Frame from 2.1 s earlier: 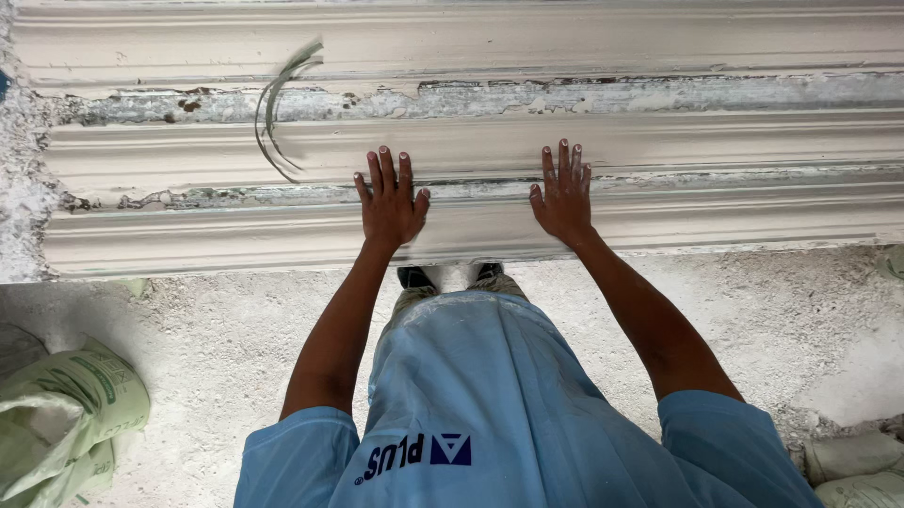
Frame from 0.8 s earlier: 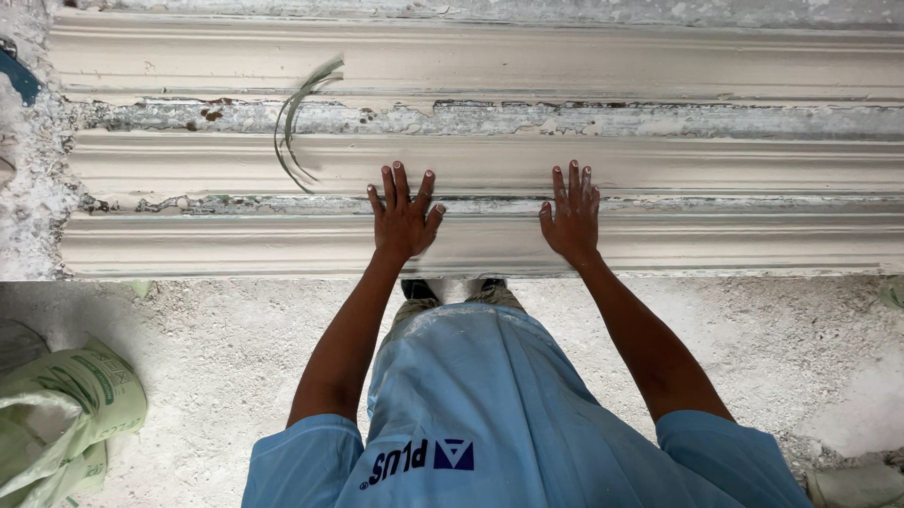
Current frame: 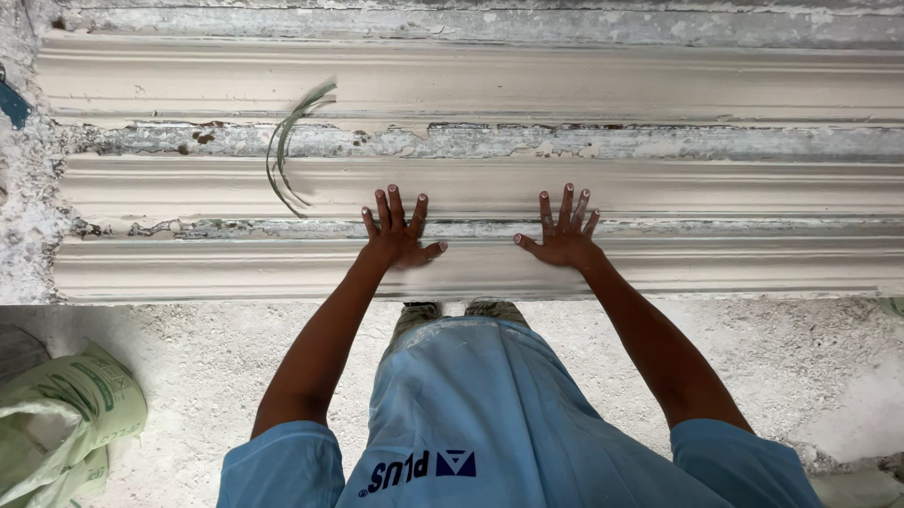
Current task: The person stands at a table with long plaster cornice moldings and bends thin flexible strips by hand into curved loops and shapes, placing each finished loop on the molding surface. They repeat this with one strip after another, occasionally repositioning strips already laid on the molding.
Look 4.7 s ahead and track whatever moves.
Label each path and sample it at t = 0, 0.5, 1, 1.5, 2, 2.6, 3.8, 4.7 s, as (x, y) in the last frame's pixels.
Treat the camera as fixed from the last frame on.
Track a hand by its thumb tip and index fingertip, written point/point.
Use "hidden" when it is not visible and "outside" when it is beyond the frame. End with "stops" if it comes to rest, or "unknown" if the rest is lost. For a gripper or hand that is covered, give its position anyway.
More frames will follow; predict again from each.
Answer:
flexible pale green strip: hidden hidden (263, 151) (436, 218) (449, 231) (478, 230) (470, 174) (455, 185)
left hand: (451, 247)/(426, 192) (404, 207)/(402, 184) (276, 200)/(280, 187) (437, 230)/(430, 232) (457, 247)/(431, 250) (476, 236)/(471, 230) (462, 185)/(451, 166) (439, 180)/(434, 155)
right hand: (507, 239)/(540, 185) (511, 238)/(540, 182) (487, 223)/(483, 203) (441, 228)/(438, 216) (455, 243)/(458, 238) (489, 225)/(490, 221) (475, 187)/(473, 161) (460, 174)/(463, 165)

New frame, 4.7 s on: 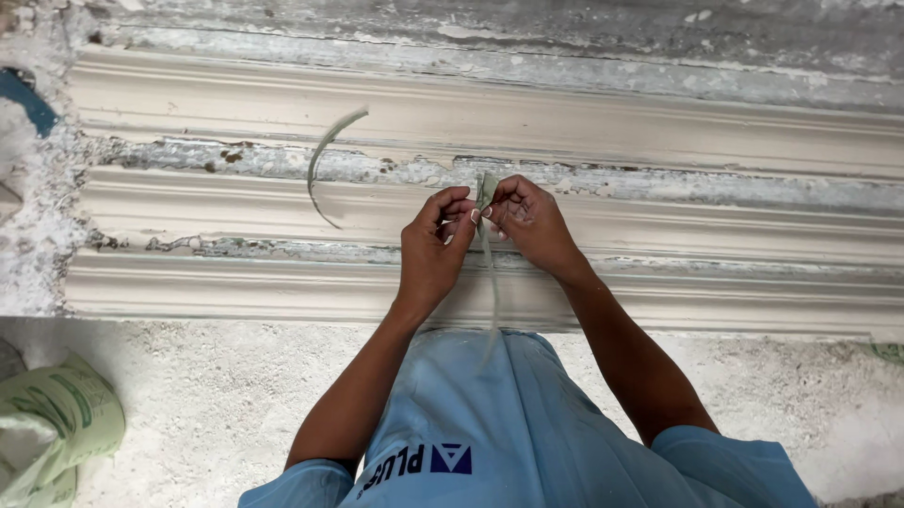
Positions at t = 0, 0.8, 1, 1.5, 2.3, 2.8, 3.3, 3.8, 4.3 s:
thin green strip: hidden hidden hidden hidden hidden (406, 204) (409, 180) stops
flexible pale green strip: (484, 219) (486, 218) (486, 220) (484, 224) (487, 218) (752, 236) (509, 208) stops
left hand: (473, 214)/(468, 191) (479, 203)/(475, 185) (479, 207)/(482, 202) (477, 217)/(474, 206) (483, 213)/(478, 210) (385, 160)/(383, 155) (496, 202)/(507, 184) (492, 209)/(497, 188) (502, 207)/(501, 198)
right hand: (488, 208)/(491, 199) (486, 207)/(484, 205) (488, 202)/(491, 206) (484, 212)/(483, 214) (486, 218)/(488, 213) (794, 199)/(796, 189) (510, 200)/(515, 205) (515, 201)/(510, 198) (507, 210)/(509, 205)

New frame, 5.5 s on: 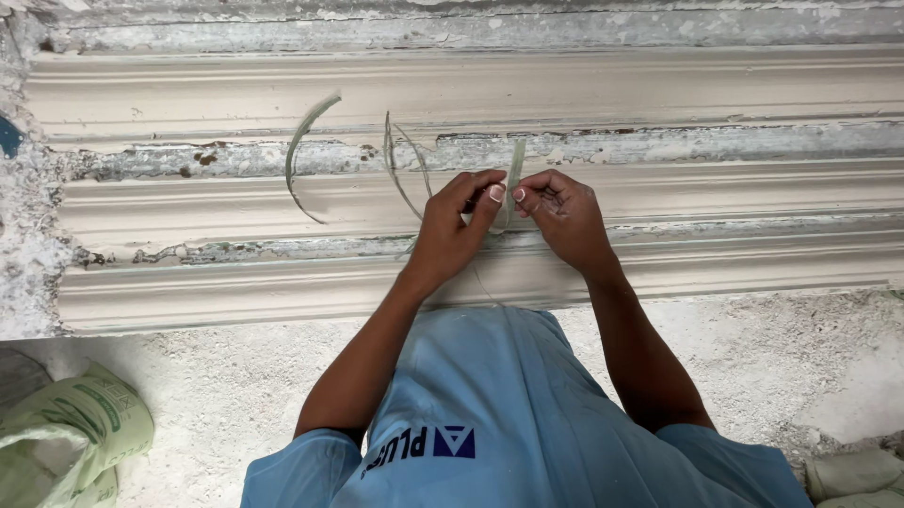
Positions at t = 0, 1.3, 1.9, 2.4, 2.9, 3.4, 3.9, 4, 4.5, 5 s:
thin green strip: hidden hidden hidden hidden hidden (581, 202) (637, 205) (610, 200) (549, 172) (550, 167)
flexible pale green strip: (510, 190) (513, 184) (511, 189) (512, 194) (527, 207) (476, 186) (411, 215) (437, 209) (490, 217) (491, 221)
left hand: (491, 194)/(499, 178) (506, 195)/(501, 189) (505, 199)/(502, 188) (508, 200)/(507, 188) (523, 213)/(519, 204) (448, 173)/(457, 177) (398, 195)/(398, 193) (446, 197)/(448, 199) (490, 230)/(482, 224) (491, 220)/(484, 219)
right hand: (521, 195)/(518, 193) (517, 194)/(512, 181) (509, 198)/(514, 196) (511, 198)/(518, 198) (525, 213)/(532, 212) (593, 194)/(595, 200) (676, 158)/(670, 164) (629, 158)/(622, 160) (599, 145)/(596, 147) (504, 213)/(503, 182)

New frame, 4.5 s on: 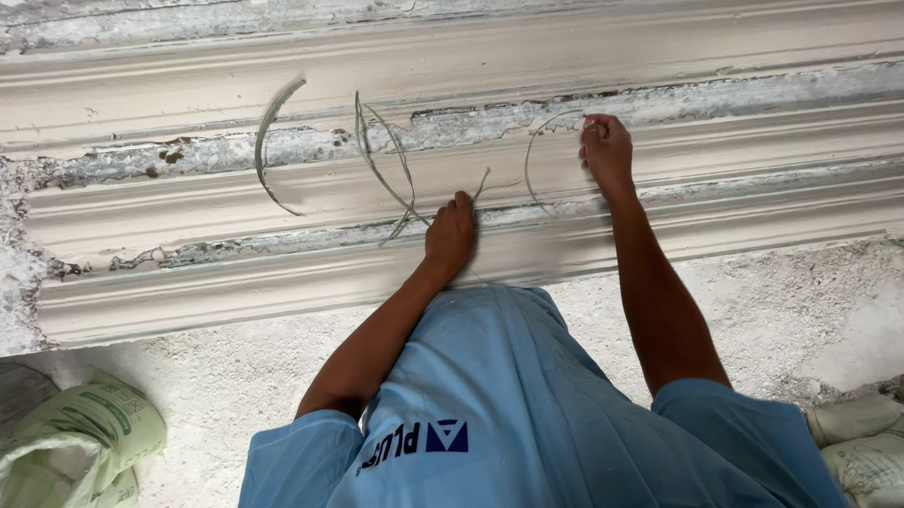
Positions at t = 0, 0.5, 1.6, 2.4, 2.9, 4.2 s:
flexible pale green strip: (475, 195) (473, 199) (596, 145) (602, 122) (636, 135) (602, 144)
left hand: (475, 209)/(466, 203) (473, 198)/(466, 197) (602, 157)/(605, 154) (605, 139)/(605, 151) (591, 177)/(590, 160) (594, 154)/(604, 166)
right hand: (582, 111)/(579, 113) (485, 190)/(483, 157) (612, 134)/(579, 120) (611, 119)/(575, 124) (675, 70)/(663, 84) (613, 135)/(575, 140)

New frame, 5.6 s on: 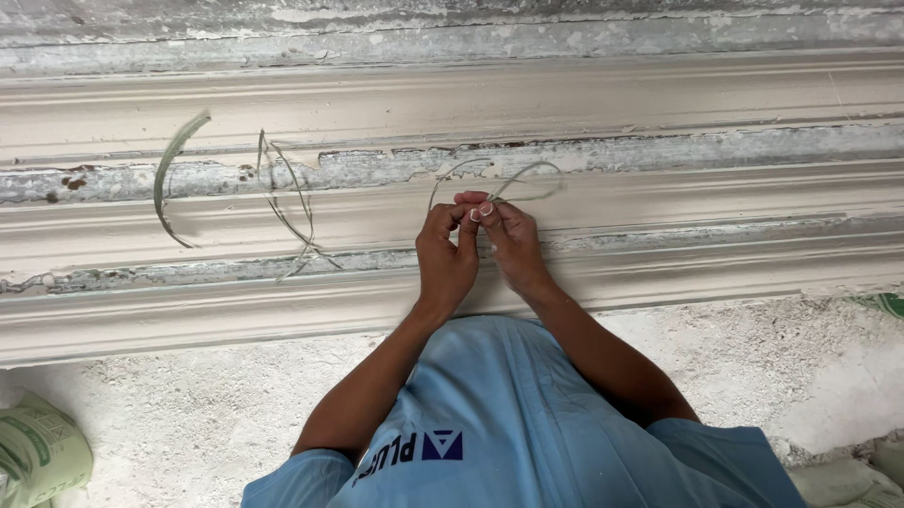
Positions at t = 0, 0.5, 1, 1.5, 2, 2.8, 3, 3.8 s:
flexible pale green strip: (506, 186) (500, 183) (481, 216) (500, 255) (480, 244) (496, 228) (490, 226) (477, 227)
left hand: (475, 212)/(479, 210) (483, 233)/(483, 227) (494, 260)/(499, 260) (484, 266)/(486, 270) (466, 218)/(476, 227) (485, 236)/(490, 224) (480, 234)/(489, 230) (470, 231)/(472, 230)
right hand: (485, 207)/(465, 200) (487, 198)/(475, 200) (507, 236)/(489, 224) (497, 267)/(488, 262) (488, 227)/(490, 221) (496, 230)/(505, 225) (499, 220)/(499, 215) (480, 230)/(483, 222)

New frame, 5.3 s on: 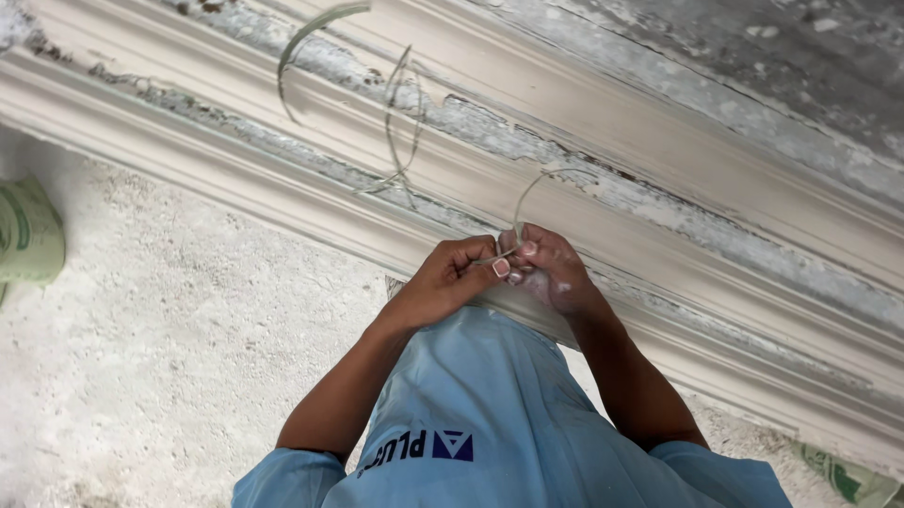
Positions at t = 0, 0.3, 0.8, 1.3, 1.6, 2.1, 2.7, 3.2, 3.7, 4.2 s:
flexible pale green strip: (506, 253) (459, 220) (443, 190) (465, 200) (453, 206) (467, 205) (446, 184) (449, 202) (451, 202) (431, 192)
left hand: (503, 268)/(488, 285) (438, 246)/(450, 252) (411, 216)/(429, 218) (420, 183)/(433, 210) (422, 228)/(423, 225) (406, 194)/(421, 217) (423, 147)/(435, 147) (439, 201)/(430, 202) (423, 193)/(440, 217) (432, 156)/(427, 149)
right hand: (528, 244)/(528, 260) (474, 227)/(468, 221) (480, 171)/(477, 175) (502, 198)/(506, 203) (481, 201)/(488, 207) (495, 199)/(507, 202) (458, 197)/(472, 194) (473, 197)/(481, 197) (476, 202)/(480, 203) (439, 214)/(448, 215)

